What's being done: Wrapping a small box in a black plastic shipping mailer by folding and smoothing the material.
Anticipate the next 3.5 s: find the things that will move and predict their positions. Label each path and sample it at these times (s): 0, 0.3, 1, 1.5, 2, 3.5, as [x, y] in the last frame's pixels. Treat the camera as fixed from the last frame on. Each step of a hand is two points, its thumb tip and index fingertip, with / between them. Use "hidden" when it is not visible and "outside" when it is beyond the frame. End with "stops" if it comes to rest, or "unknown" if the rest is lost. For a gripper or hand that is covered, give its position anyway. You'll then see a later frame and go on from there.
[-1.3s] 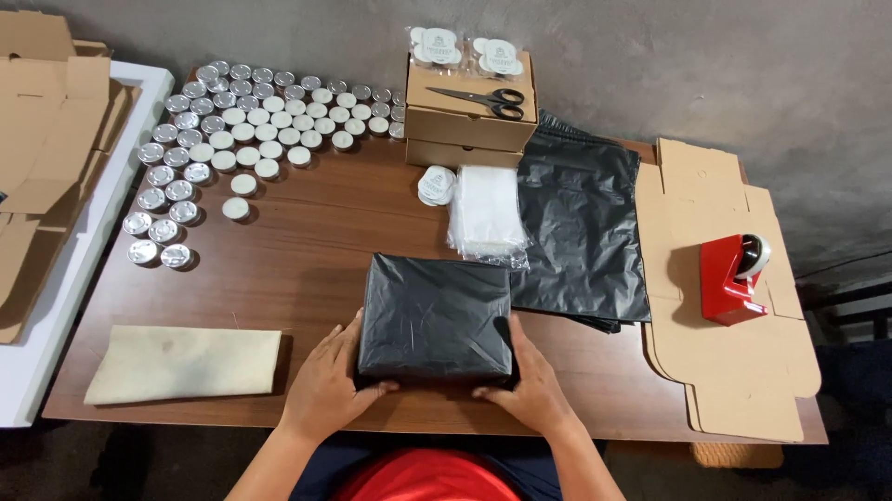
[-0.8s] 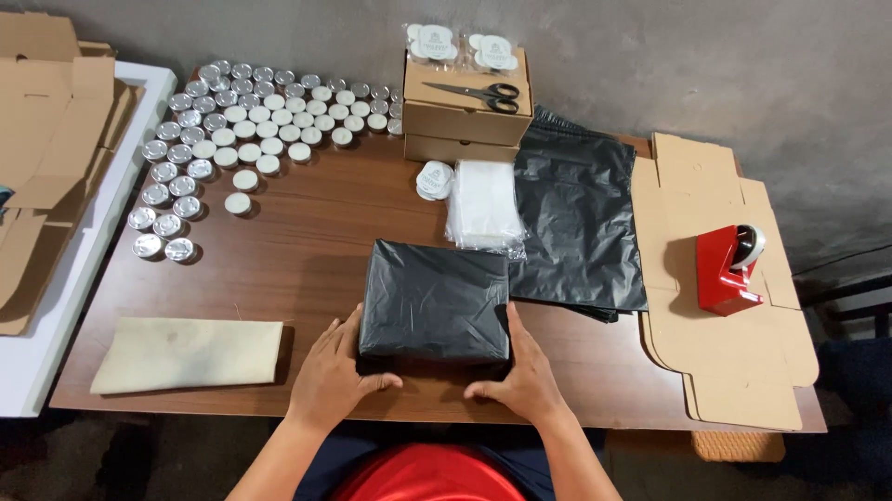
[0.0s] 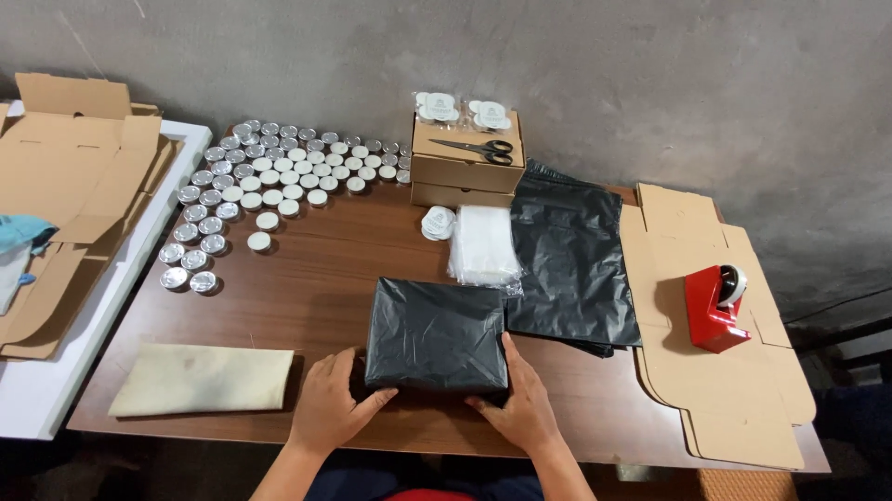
left hand: [395, 390]/[367, 358] [397, 400]/[350, 383] [397, 410]/[348, 393] [400, 405]/[357, 389] [400, 405]/[357, 388] [357, 376]/[349, 330]
right hand: [468, 400]/[507, 333] [466, 402]/[505, 334] [466, 403]/[506, 336] [466, 403]/[506, 337] [465, 401]/[506, 336] [532, 398]/[565, 350]

